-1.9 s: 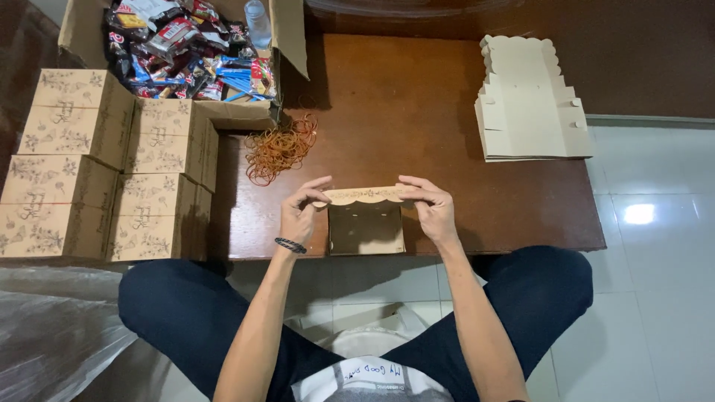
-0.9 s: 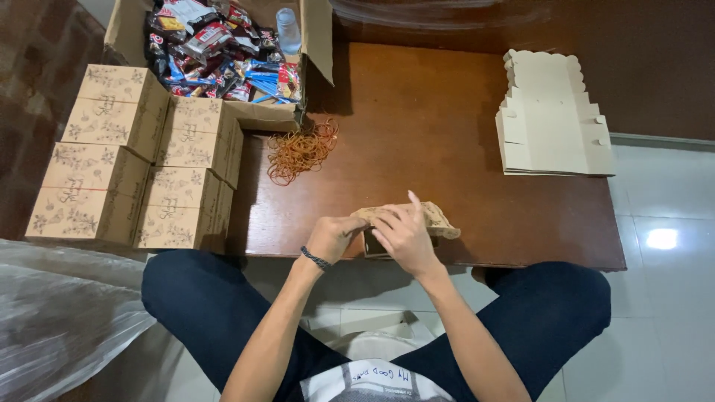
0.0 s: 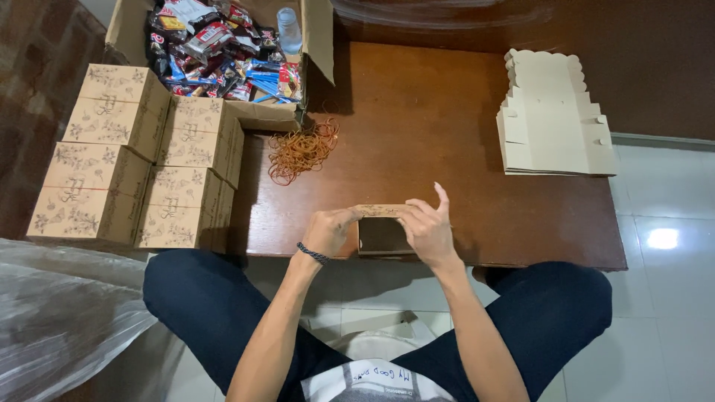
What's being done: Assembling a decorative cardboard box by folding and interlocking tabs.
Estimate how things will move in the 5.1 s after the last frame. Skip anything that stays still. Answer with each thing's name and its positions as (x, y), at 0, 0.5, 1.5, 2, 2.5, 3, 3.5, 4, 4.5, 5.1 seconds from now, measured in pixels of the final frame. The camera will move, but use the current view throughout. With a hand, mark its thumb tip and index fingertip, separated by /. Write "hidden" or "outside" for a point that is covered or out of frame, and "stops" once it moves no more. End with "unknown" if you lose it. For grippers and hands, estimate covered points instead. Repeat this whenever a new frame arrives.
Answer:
brown cardboard box with scalloped floral lid: (387, 230) (391, 230) (397, 227) (392, 224) (393, 216) (408, 216) (412, 217) (415, 209) stops
left hand: (348, 218)/(359, 220) (347, 216)/(358, 217) (356, 219)/(365, 222) (345, 211)/(357, 207) (347, 205)/(355, 200) (363, 222)/(371, 215) (362, 220)/(372, 218) (368, 221)/(375, 215) stops
right hand: (395, 216)/(398, 216) (417, 216)/(416, 214) (420, 216)/(416, 214) (440, 209)/(434, 206) (441, 196)/(480, 180) (378, 217)/(378, 207) (366, 225)/(373, 209) (380, 215)/(381, 220) stops

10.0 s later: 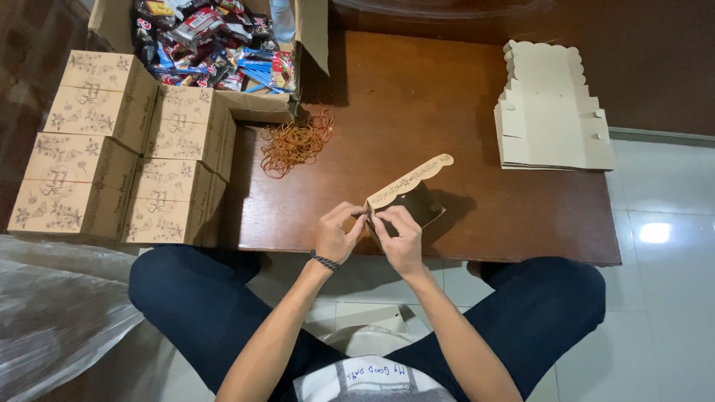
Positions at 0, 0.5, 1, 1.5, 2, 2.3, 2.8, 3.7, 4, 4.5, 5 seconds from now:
brown cardboard box with scalloped floral lid: (407, 201) (406, 201) (407, 200) (407, 202) (408, 202) (416, 210) (424, 220) (415, 218) (413, 219) (409, 227) (384, 214)
left hand: (366, 215)/(367, 211) (363, 215)/(371, 212) (360, 213)/(370, 207) (374, 219)/(370, 202) (378, 218)/(372, 200) (378, 217)/(376, 201) (377, 218)/(378, 200) (373, 219)/(373, 198) (372, 215)/(371, 196) (365, 210)/(366, 197) (345, 197)/(346, 191)
right hand: (374, 216)/(374, 217) (374, 218)/(373, 217) (375, 216)/(373, 215) (381, 218)/(379, 219) (381, 217)/(377, 217) (381, 212)/(375, 219) (381, 212)/(378, 211) (382, 219)/(378, 203) (379, 215)/(375, 214) (371, 220)/(369, 204) (369, 239)/(362, 228)

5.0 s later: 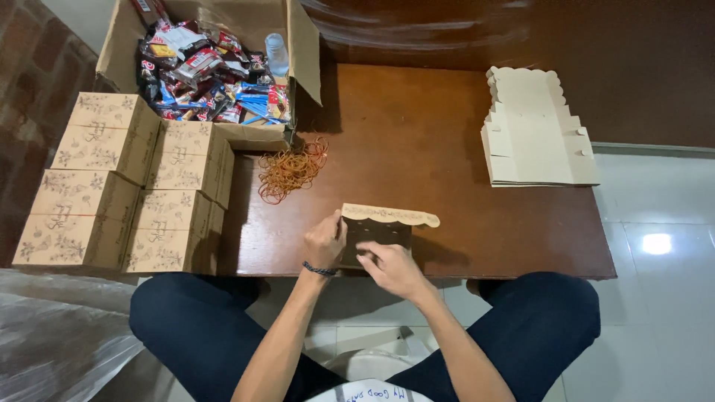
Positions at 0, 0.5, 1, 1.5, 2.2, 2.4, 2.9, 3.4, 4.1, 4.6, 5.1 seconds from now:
brown cardboard box with scalloped floral lid: (379, 234) (375, 236) (376, 227) (368, 229) (346, 230) (345, 230) (342, 223) (342, 224) (343, 224) (341, 228) (342, 230)
left hand: (340, 219)/(341, 213) (353, 228)/(333, 206) (401, 264)/(399, 237) (406, 260)/(406, 232) (387, 242)/(392, 238) (380, 241)/(371, 237) (375, 238)/(376, 235) (381, 238)/(385, 234) stops
right hand: (364, 259)/(356, 249) (407, 231)/(416, 204) (409, 220)/(408, 214) (406, 226)/(398, 220) (395, 229)/(382, 222) (393, 230)/(388, 225) (389, 234)/(388, 233) stops

